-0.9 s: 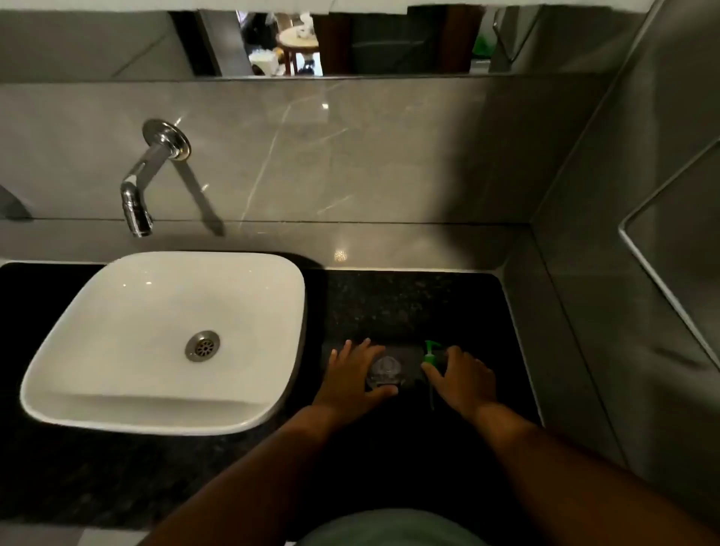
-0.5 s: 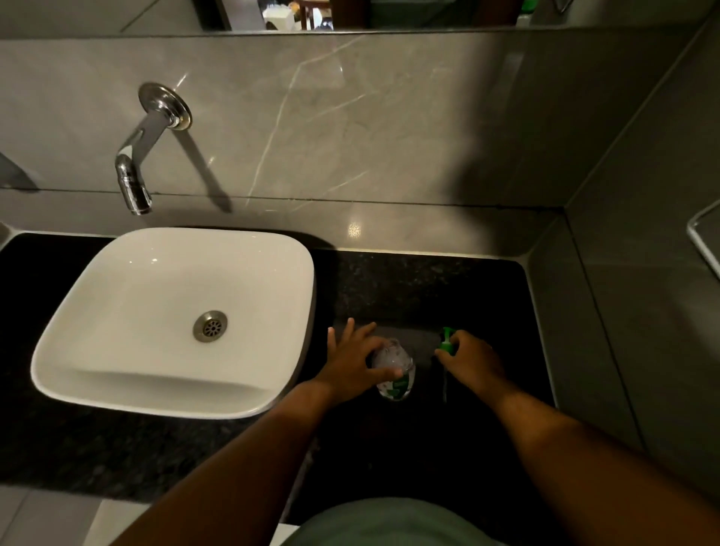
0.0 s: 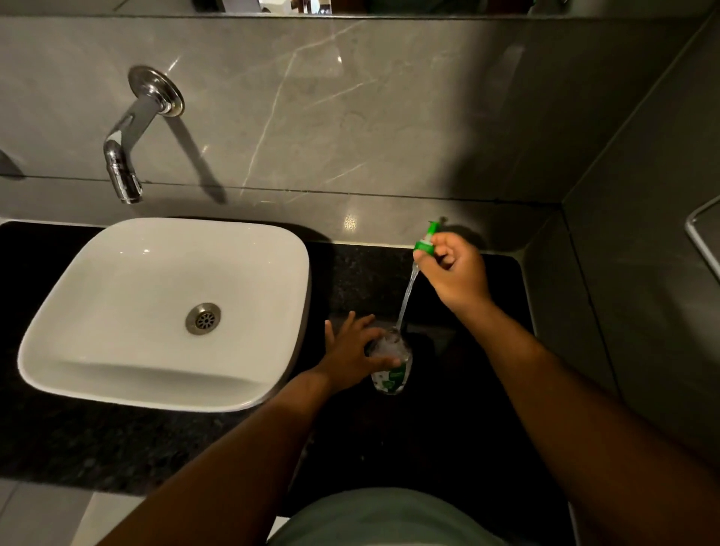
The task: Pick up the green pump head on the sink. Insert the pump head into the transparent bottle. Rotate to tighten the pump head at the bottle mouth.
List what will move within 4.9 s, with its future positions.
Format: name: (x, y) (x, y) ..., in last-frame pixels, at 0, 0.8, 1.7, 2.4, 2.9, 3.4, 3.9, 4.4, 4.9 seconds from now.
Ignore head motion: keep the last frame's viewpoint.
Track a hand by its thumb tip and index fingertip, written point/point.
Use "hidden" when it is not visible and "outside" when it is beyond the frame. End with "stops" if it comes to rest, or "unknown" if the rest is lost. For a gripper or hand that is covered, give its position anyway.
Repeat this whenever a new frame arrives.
green pump head: (426, 242) (402, 324) (395, 328) (394, 326) (394, 326) (405, 337) (405, 330) (399, 329) (397, 337)
transparent soap bottle: (390, 364) (392, 365) (392, 366) (392, 366) (391, 366) (392, 371) (392, 376) (393, 361) (393, 348)
right hand: (415, 253)/(422, 247) (381, 335)/(404, 318) (388, 340)/(407, 304) (392, 343)/(409, 302) (381, 343)/(401, 309) (386, 347)/(407, 342) (384, 333)/(405, 346) (375, 355)/(412, 361) (410, 333)/(408, 329)

